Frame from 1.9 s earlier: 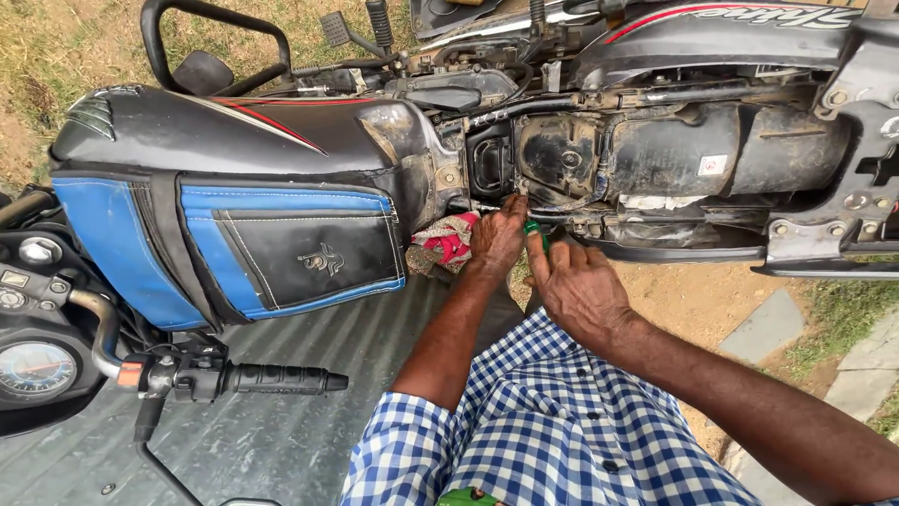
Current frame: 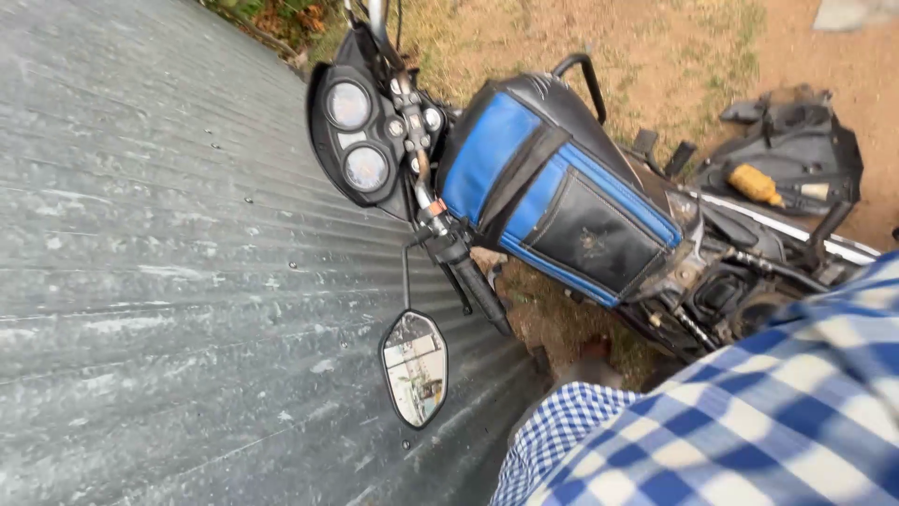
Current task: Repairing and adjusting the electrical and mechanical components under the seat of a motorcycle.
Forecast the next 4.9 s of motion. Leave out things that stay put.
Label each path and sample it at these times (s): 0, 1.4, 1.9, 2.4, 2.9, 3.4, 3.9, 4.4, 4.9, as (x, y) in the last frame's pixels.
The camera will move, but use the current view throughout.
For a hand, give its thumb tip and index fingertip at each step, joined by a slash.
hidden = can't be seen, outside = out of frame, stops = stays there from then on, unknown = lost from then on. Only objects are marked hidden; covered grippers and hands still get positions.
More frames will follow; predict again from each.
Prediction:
green-handled screwdriver: hidden hidden hidden hidden (806, 365) (807, 333) (797, 301) (801, 297) (805, 293)
red and white rag: hidden hidden hidden (700, 386) (708, 402) (662, 335) stops

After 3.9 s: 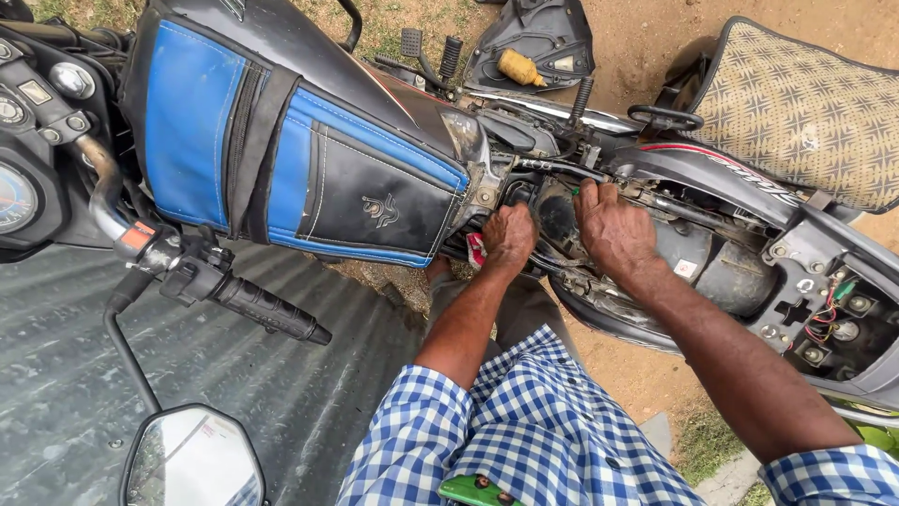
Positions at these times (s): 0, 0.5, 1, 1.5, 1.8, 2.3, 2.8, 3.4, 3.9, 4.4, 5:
green-handled screwdriver: (576, 191) (578, 187) (580, 182) (591, 182) (588, 183) hidden hidden hidden (595, 199) (595, 190) hidden
red and white rag: (476, 249) (477, 247) (478, 249) (477, 248) (477, 249) (476, 246) (473, 243) (468, 239) (475, 219) stops
left hand: (523, 217)/(520, 218) (528, 219)/(517, 207) (526, 237)/(517, 185) (520, 225)/(521, 183) (523, 224)/(522, 182) (525, 228)/(519, 180) (518, 226)/(516, 180) (515, 225)/(516, 181) (526, 222)/(539, 184) (530, 217)/(532, 193) (529, 212)/(538, 191)
right hand: (582, 208)/(587, 183) (588, 205)/(586, 182) (591, 200)/(592, 170) (590, 193)/(603, 173) (590, 196)/(598, 172) (592, 188)/(594, 173) (596, 201)/(596, 173) (597, 201)/(605, 182) (594, 211)/(605, 197) (603, 228)/(599, 198) (584, 200)/(599, 187)

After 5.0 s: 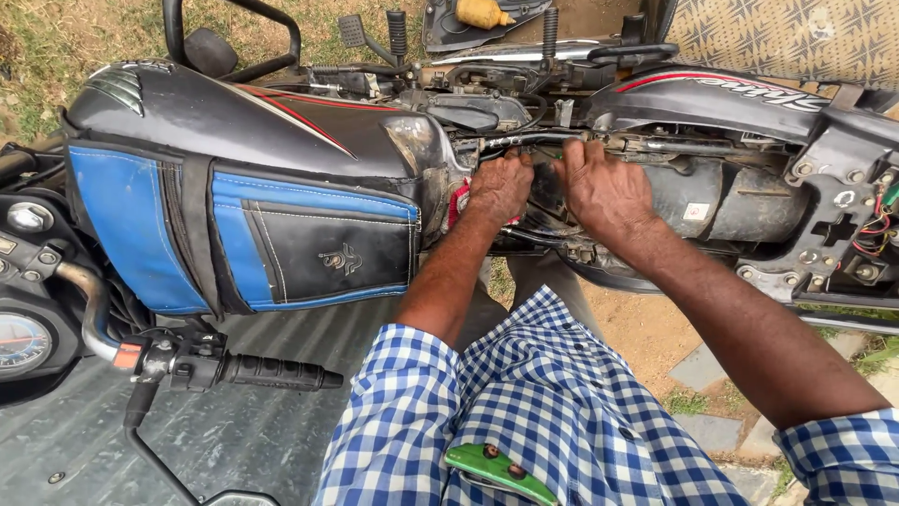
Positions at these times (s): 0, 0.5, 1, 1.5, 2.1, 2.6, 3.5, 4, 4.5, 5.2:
green-handled screwdriver: hidden hidden hidden (551, 166) (561, 163) (590, 163) (641, 255) (622, 255) (610, 260) (620, 253)
red and white rag: (461, 204) (463, 203) (463, 203) (463, 202) (459, 204) (459, 202) (504, 211) (500, 213) (493, 213) (499, 208)
left hand: (514, 186)/(519, 161) (517, 188)/(524, 152) (518, 188)/(523, 155) (516, 193)/(521, 165) (515, 201)/(520, 156) (512, 186)/(518, 156) (506, 186)/(496, 165) (502, 184)/(498, 150) (490, 184)/(484, 159) (499, 181)/(497, 161)
right hand: (558, 174)/(571, 154) (558, 182)/(545, 154) (559, 172)/(567, 150) (568, 184)/(561, 157) (562, 178)/(569, 148) (610, 172)/(618, 167) (656, 277)/(657, 273) (636, 280)/(642, 274) (626, 290)/(628, 282) (633, 280)/(638, 275)

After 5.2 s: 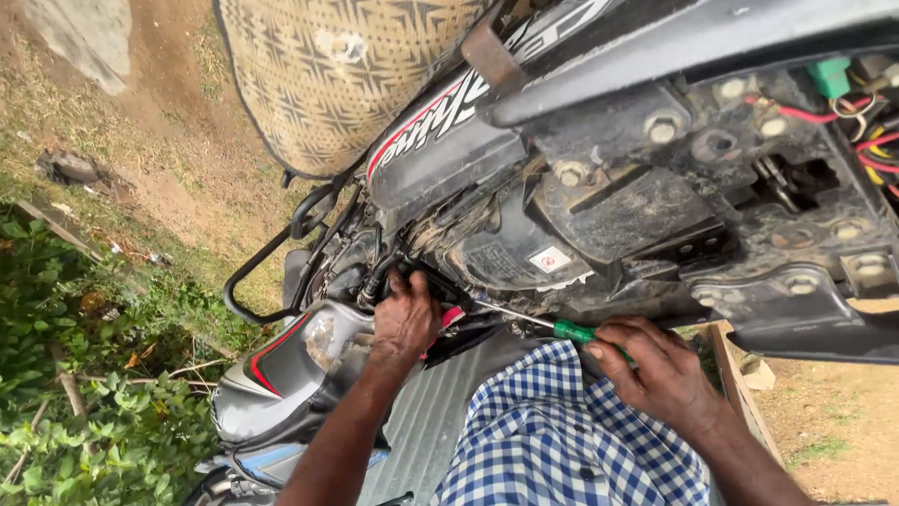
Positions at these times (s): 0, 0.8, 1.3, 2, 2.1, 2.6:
green-handled screwdriver: (558, 327) (435, 317) (388, 327) hidden hidden hidden
red and white rag: (448, 319) (398, 330) (415, 324) (446, 293) (447, 294) (461, 278)
left hand: (431, 296)/(415, 282) (437, 287)/(423, 273) (448, 285)/(412, 246) (458, 249)/(426, 232) (458, 253)/(419, 232) (468, 237)/(459, 232)
right hand: (594, 354)/(601, 338) (461, 340)/(454, 317) (424, 353)/(399, 334) (377, 363)/(353, 350) (377, 350)/(364, 332) (365, 355)/(350, 340)

